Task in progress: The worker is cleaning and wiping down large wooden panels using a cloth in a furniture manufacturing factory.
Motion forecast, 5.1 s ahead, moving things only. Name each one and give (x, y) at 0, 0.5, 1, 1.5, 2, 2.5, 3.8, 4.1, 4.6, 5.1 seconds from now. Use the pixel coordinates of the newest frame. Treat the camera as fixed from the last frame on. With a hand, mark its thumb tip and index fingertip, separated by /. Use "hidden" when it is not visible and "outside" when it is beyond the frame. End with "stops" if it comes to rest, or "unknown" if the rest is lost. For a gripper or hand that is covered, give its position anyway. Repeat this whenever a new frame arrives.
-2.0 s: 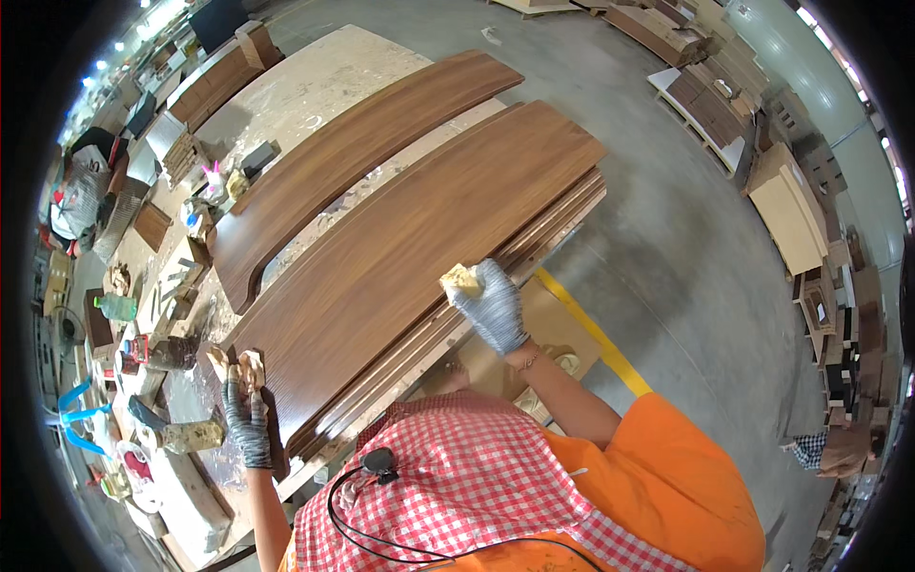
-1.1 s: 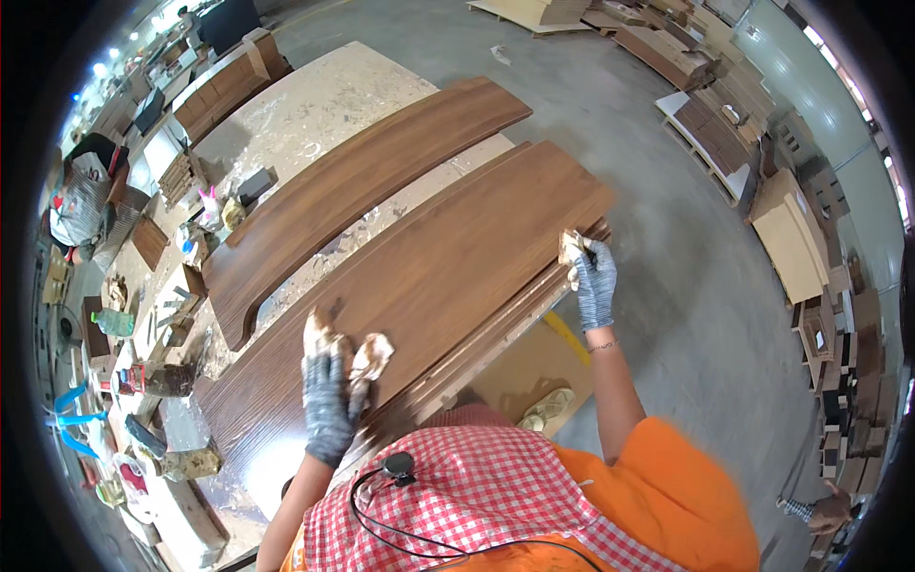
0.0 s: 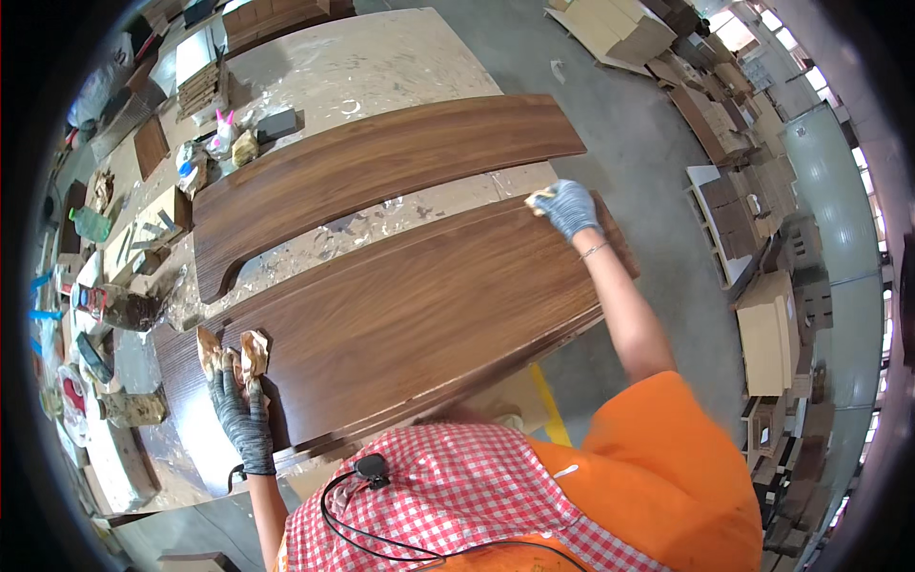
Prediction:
yellow sponge: (538, 200) (441, 228) (335, 270) (295, 284) (164, 355) (163, 353) (595, 187) (505, 186) (291, 379) (164, 410)
stained beige cloth: (236, 353) (197, 390) (215, 389) (220, 402) (227, 400) (225, 398) (221, 402) (280, 359) (290, 327) (310, 301)
left hand: (252, 387)/(227, 365) (217, 414)/(194, 397) (237, 418)/(213, 395) (242, 426)/(220, 405) (253, 423)/(226, 397) (251, 423)/(225, 396) (235, 432)/(215, 409) (301, 395)/(267, 358) (307, 393)/(289, 358) (173, 411)/(160, 404)
right hand: (532, 199)/(544, 200) (434, 228)/(450, 227) (332, 270)/(351, 273) (291, 285)/(309, 280) (167, 350)/(179, 342) (164, 348)/(179, 342) (590, 184)/(605, 189) (504, 192)/(502, 175) (311, 386)/(293, 345) (301, 337)/(296, 285)

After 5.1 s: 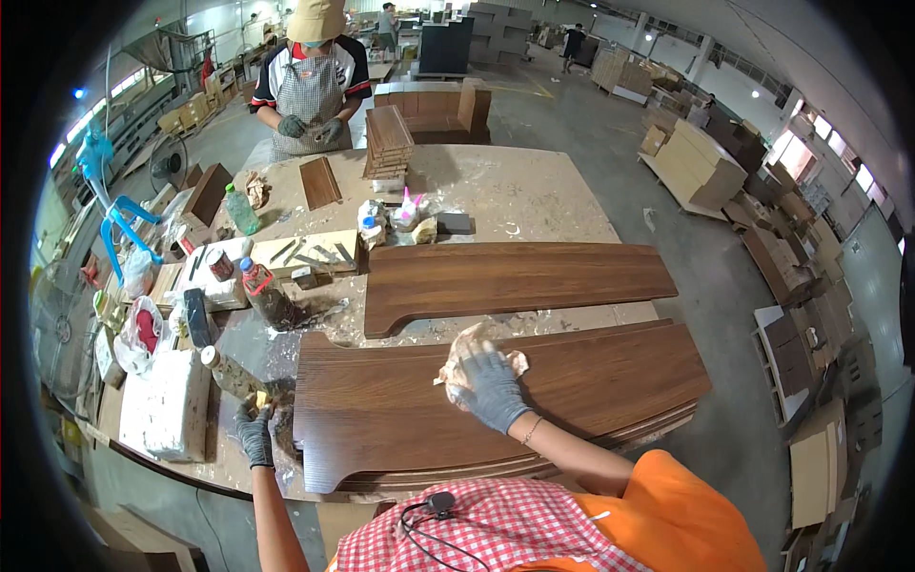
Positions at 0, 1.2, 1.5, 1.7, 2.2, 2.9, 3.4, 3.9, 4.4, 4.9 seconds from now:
stained beige cloth: (475, 362) (351, 363) (507, 351) (609, 342) (610, 336) (582, 347) (655, 338) (599, 338) (367, 356) (454, 368)
left hand: (266, 408)/(253, 395) (306, 375)/(300, 362) (326, 375)/(309, 357) (333, 366)/(312, 353) (319, 361)/(302, 350) (311, 367)/(288, 360) (307, 366)/(289, 359) (336, 419)/(326, 400) (348, 479)/(329, 456) (312, 503)/(293, 485)
right hand: (457, 388)/(466, 347) (339, 395)/(335, 361) (491, 379)/(492, 353) (584, 353)/(588, 336) (593, 350)/(599, 337) (560, 367)/(571, 343) (635, 344)/(653, 329) (575, 342)/(596, 324) (351, 373)/(352, 343) (443, 383)/(437, 354)

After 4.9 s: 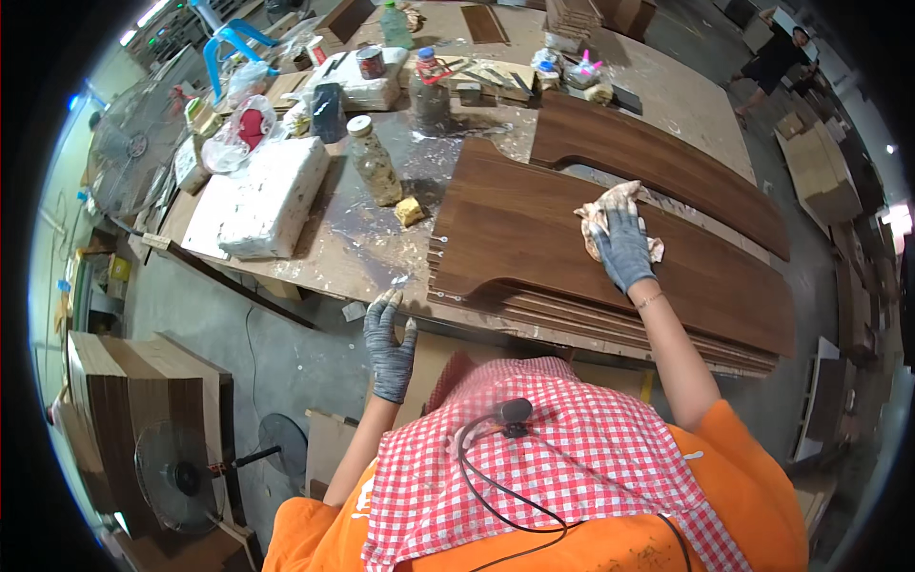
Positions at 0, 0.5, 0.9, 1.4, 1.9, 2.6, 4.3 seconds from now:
stained beige cloth: (615, 222) (471, 299) (576, 255) (783, 348) (782, 312) (784, 351) (808, 330)
long brown wooden panel: (626, 263) (626, 263) (626, 263) (626, 263) (626, 263) (622, 281) (657, 257)
left hand: (412, 323)/(400, 296) (427, 271)/(425, 245) (441, 281)/(433, 254) (420, 282)/(414, 258) (407, 286)/(394, 260) (426, 294)/(417, 261) (396, 209)/(384, 207)
right hand: (600, 232)/(602, 203) (469, 338)/(446, 316) (551, 277)/(557, 237) (777, 337)/(786, 341) (775, 299)/(778, 302) (787, 339)/(779, 347) (813, 320)/(807, 323)

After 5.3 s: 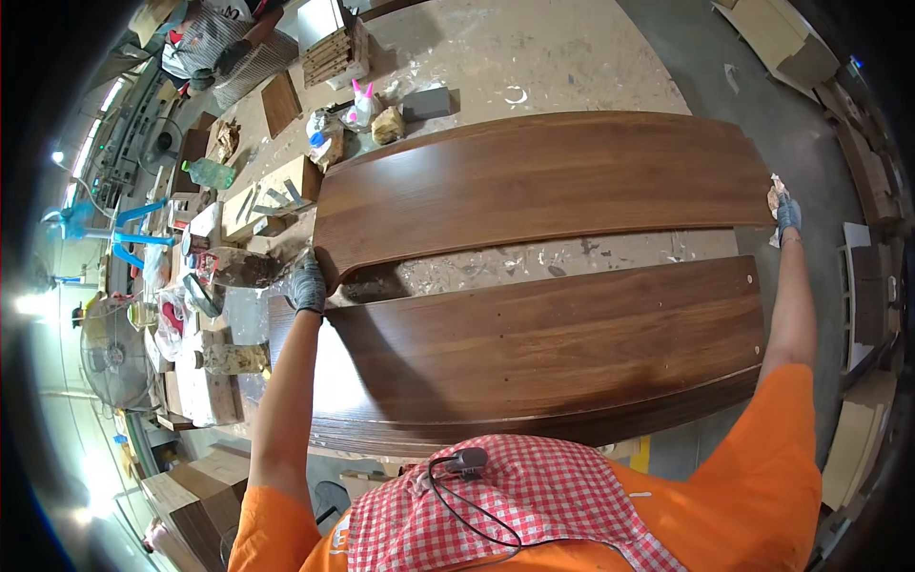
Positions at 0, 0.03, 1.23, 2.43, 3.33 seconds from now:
stained beige cloth: (778, 203) (777, 203) (798, 206) (682, 212) (335, 351)
long brown wooden panel: (546, 179) (547, 179) (571, 171) (563, 170) (548, 152)
left hand: (311, 249)/(313, 254) (310, 249)/(312, 254) (367, 264)/(344, 247) (364, 263)/(340, 242) (307, 394)/(308, 385)
right hand: (779, 184)/(772, 190) (776, 182)/(768, 188) (804, 189)/(798, 188) (697, 183)/(670, 181) (334, 378)/(317, 349)

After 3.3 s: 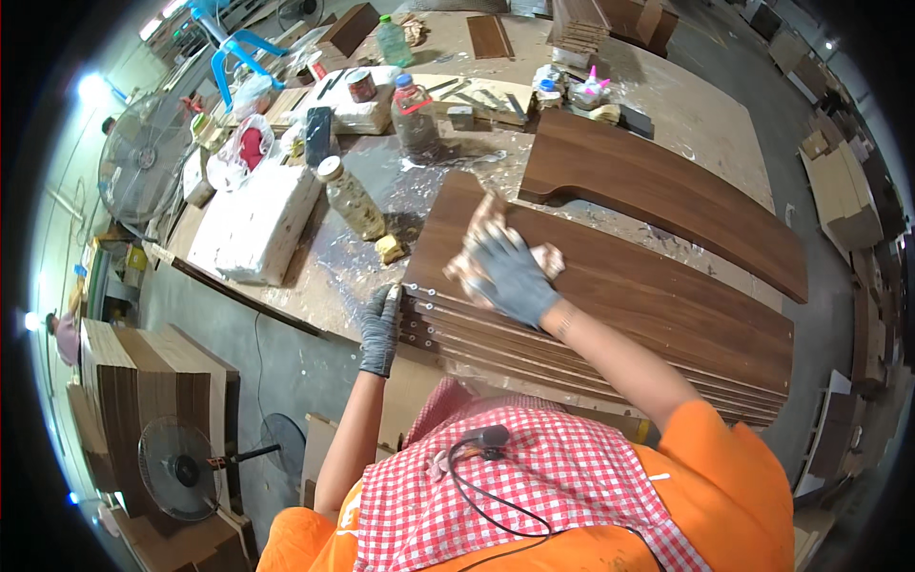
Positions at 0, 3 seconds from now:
stained beige cloth: (496, 252) (782, 369)
left hand: (394, 292)/(395, 285) (409, 218)/(409, 230)
right hand: (476, 279)/(472, 242) (789, 350)/(785, 344)

